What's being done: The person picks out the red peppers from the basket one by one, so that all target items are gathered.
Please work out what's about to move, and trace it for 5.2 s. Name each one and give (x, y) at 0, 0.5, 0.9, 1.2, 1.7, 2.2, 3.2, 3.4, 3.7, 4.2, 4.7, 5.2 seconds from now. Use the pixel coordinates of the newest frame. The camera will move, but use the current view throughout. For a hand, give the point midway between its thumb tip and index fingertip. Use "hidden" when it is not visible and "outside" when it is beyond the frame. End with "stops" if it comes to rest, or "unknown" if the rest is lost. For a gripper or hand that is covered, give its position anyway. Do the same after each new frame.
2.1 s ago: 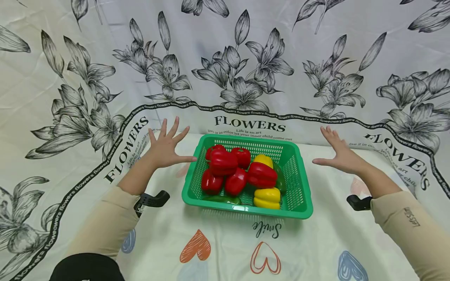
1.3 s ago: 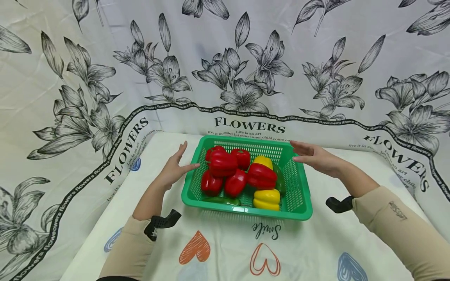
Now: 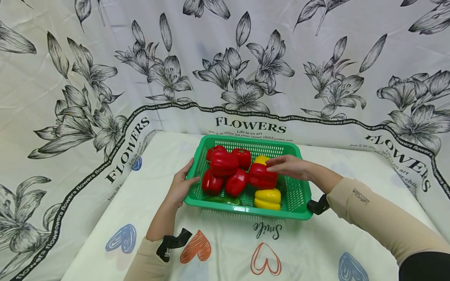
red bell pepper: (262, 176) (262, 176) (262, 176) (262, 176) (261, 177) (261, 176) (265, 167) (268, 167) (273, 165) (283, 163) (297, 161) (311, 157)
right hand: (262, 167) (260, 167) (257, 168) (255, 169) (255, 168) (252, 169) (261, 159) (265, 159) (270, 157) (282, 156) (298, 155) (314, 150)

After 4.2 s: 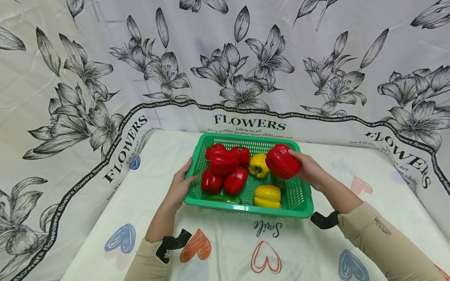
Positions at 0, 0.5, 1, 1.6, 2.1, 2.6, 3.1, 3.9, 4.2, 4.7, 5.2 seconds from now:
red bell pepper: (283, 162) (297, 159) (311, 155) (320, 153) (318, 155) (315, 156) (310, 159) stops
right hand: (282, 154) (298, 153) (314, 148) (323, 145) (322, 149) (319, 150) (314, 153) (317, 155) (321, 152) (325, 147) (325, 145)

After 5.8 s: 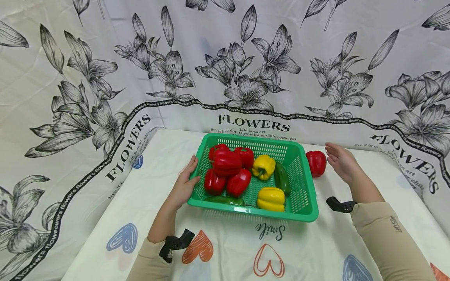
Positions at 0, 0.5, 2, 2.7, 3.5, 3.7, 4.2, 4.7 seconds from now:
right hand: (326, 142) (315, 140) (265, 146) (243, 150) (226, 150) (223, 151) (220, 156) (221, 155)

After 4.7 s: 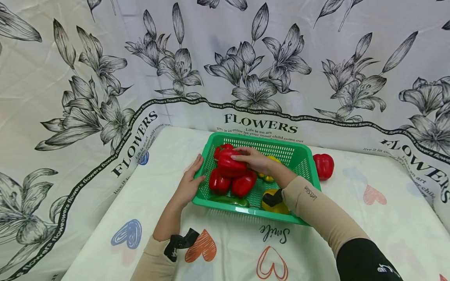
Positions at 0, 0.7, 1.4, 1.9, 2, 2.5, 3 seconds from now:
red bell pepper: (232, 163) (231, 163) (237, 158) (254, 156) (256, 157) (274, 156) (287, 155)
right hand: (227, 155) (226, 155) (234, 149) (250, 146) (252, 147) (270, 144) (287, 144)

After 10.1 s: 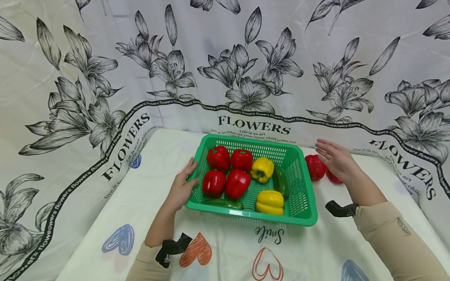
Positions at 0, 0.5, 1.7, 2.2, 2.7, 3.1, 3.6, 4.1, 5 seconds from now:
red bell pepper: (238, 184) (238, 184) (236, 184) (236, 184) (236, 184) (237, 183) (240, 181) (248, 177) (271, 173)
right hand: (313, 141) (261, 163) (241, 178) (237, 181) (235, 183) (235, 181) (240, 179) (248, 174) (274, 167)

